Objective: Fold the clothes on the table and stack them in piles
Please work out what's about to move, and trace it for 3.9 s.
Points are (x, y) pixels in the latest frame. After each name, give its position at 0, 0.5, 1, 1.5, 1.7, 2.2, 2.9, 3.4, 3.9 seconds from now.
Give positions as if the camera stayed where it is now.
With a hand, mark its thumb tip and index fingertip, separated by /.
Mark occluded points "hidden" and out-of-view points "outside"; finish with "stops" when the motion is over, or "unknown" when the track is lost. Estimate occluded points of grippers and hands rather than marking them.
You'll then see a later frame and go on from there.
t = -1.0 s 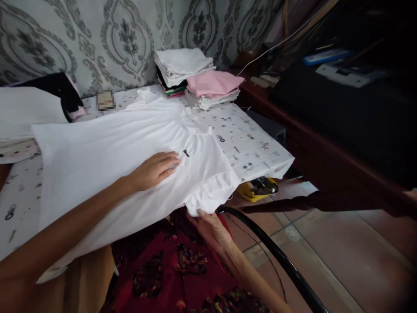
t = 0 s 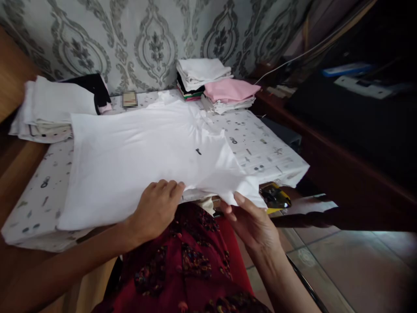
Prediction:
white T-shirt with small black logo: (149, 156) (155, 151) (160, 157) (155, 148) (152, 141) (153, 147) (158, 147) (160, 148) (157, 144)
left hand: (172, 198)/(181, 189) (66, 190)/(80, 186) (49, 228)/(69, 225) (85, 168)/(93, 162) (84, 151)/(92, 147) (93, 133)/(98, 131) (140, 120)/(145, 120) (155, 112)/(157, 109) (153, 110)/(155, 107)
right hand: (232, 193)/(230, 193) (241, 199)/(241, 196) unknown

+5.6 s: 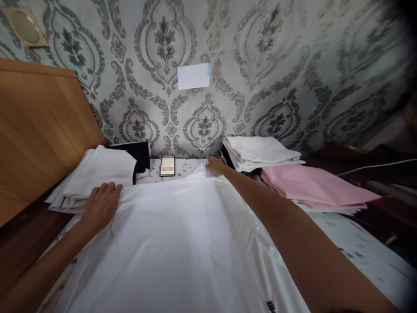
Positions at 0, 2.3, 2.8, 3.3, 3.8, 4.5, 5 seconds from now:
white T-shirt with small black logo: (182, 239) (182, 297) (179, 291) (183, 288) (177, 279) (190, 300) (191, 311)

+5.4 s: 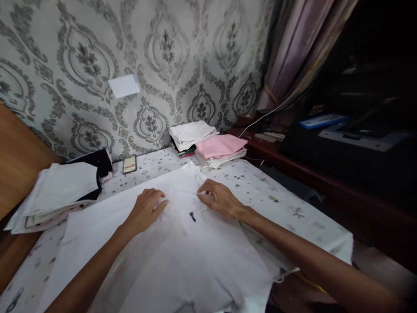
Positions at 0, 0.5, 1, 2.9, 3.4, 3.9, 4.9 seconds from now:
white T-shirt with small black logo: (150, 230) (150, 224) (153, 231) (135, 242) (137, 221) (141, 217) (150, 210)
left hand: (166, 199)/(165, 199) (175, 193)/(172, 183) (106, 214)/(96, 205) unknown
right hand: (198, 194)/(197, 194) (179, 174)/(182, 167) (180, 174)/(184, 168) (260, 296)/(259, 306) (202, 173)/(203, 178) (217, 197)/(216, 196) (237, 183)/(230, 192)

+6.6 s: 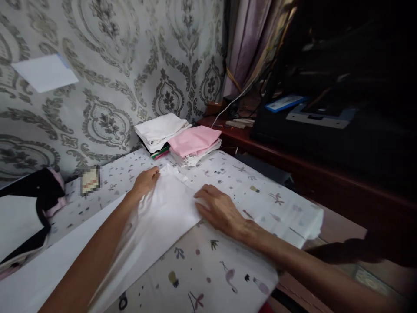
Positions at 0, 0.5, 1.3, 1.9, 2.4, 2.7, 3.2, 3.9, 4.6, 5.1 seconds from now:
white T-shirt with small black logo: (117, 239) (115, 241) (117, 243) (115, 242) (114, 247) (103, 256) (105, 256) (110, 250) (103, 260) (104, 253)
left hand: (158, 174)/(159, 176) (150, 185)/(149, 180) (74, 269)/(79, 267) outside outside outside outside outside/(16, 299) unknown
right hand: (197, 203)/(191, 200) (158, 183)/(155, 181) (155, 188)/(153, 183) (136, 201)/(137, 194) (135, 201)/(137, 194) (104, 258)/(101, 251) (92, 298)/(88, 295) (94, 289)/(86, 281) (109, 254)/(108, 231) (197, 188)/(199, 195)

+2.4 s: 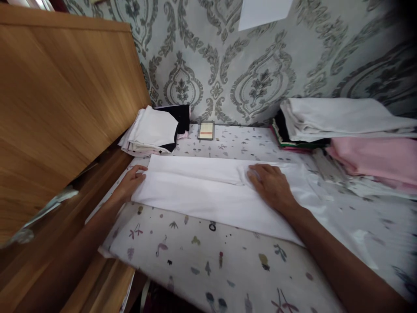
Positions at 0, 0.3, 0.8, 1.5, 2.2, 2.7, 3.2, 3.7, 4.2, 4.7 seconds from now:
left hand: (150, 175)/(147, 172) (148, 182)/(147, 174) (147, 177)/(145, 172) (164, 186)/(165, 170) unknown
right hand: (250, 173)/(249, 168) (220, 194)/(214, 187) (204, 208)/(198, 203) (203, 204)/(196, 194) (218, 194)/(221, 177) (398, 234)/(375, 240) (376, 252)/(373, 254) (169, 218)/(167, 210) (140, 205)/(139, 204) (152, 196)/(147, 192)

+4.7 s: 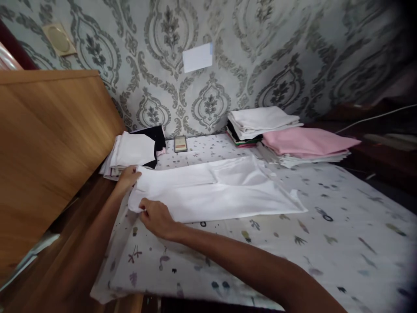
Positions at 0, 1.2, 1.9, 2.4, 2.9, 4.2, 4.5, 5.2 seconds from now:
white T-shirt with small black logo: (202, 190) (223, 188) (225, 188) (225, 189) (224, 191) (236, 187) (254, 187) (255, 185)
left hand: (141, 173)/(140, 173) (206, 168)/(208, 164) (176, 215)/(186, 203) (193, 198)/(196, 191) (180, 167)/(178, 168) (204, 171)/(195, 171) (266, 169)/(262, 168) (283, 180)/(277, 169)
right hand: (145, 212)/(139, 210) (226, 203)/(222, 193) (224, 201)/(224, 191) (202, 179)/(198, 172) (196, 178)/(198, 170) (221, 157)/(205, 157) (269, 158)/(239, 158) (270, 155)/(260, 151)

